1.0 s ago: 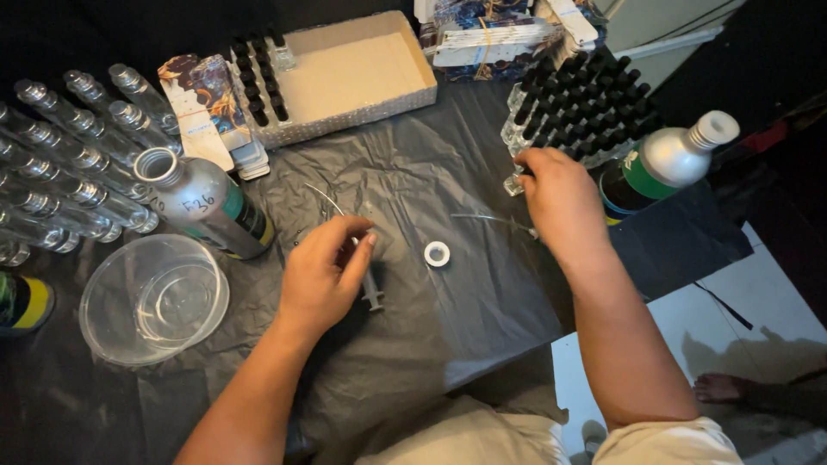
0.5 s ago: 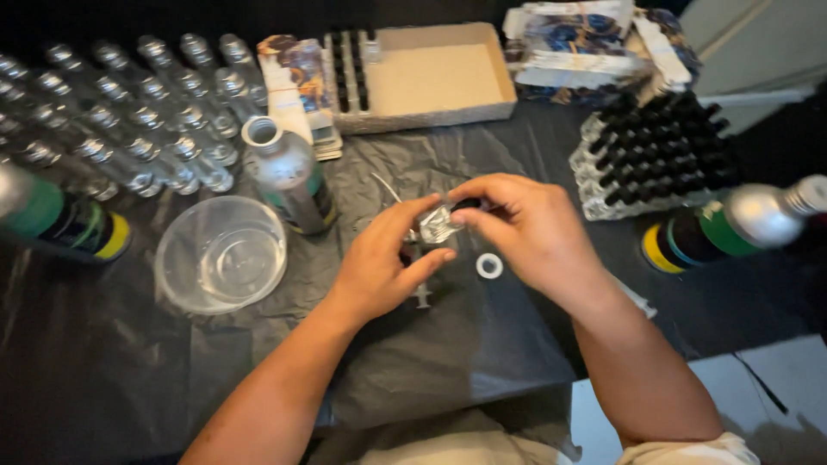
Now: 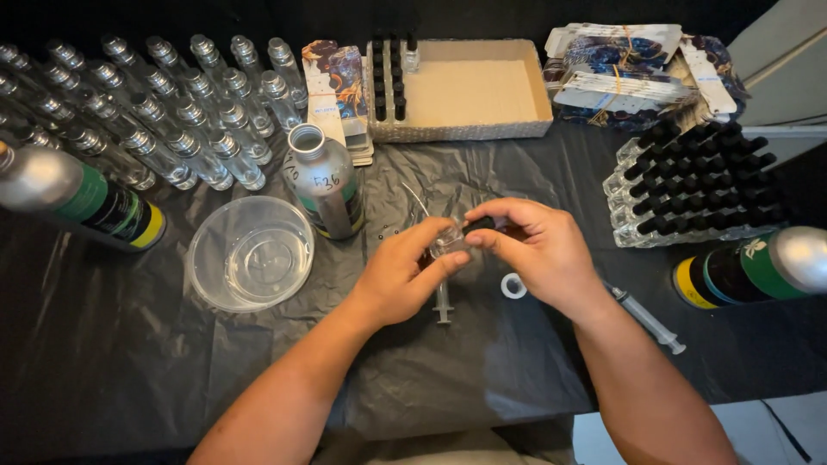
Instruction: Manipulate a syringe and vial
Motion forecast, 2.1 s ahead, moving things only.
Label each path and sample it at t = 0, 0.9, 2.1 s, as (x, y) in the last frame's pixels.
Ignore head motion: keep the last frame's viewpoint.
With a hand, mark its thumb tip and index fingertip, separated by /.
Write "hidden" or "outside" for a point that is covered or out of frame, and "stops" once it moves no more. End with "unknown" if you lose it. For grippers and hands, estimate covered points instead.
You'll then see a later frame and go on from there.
small square glass vial: (448, 242) (438, 233) (458, 260)
black vial cap: (479, 226) (525, 214) hidden
left hand: (464, 257)/(459, 236) (450, 246)/(450, 224) (454, 242)/(463, 262)
right hand: (468, 239)/(470, 218) (493, 204)/(488, 190) (480, 254)/(474, 248)

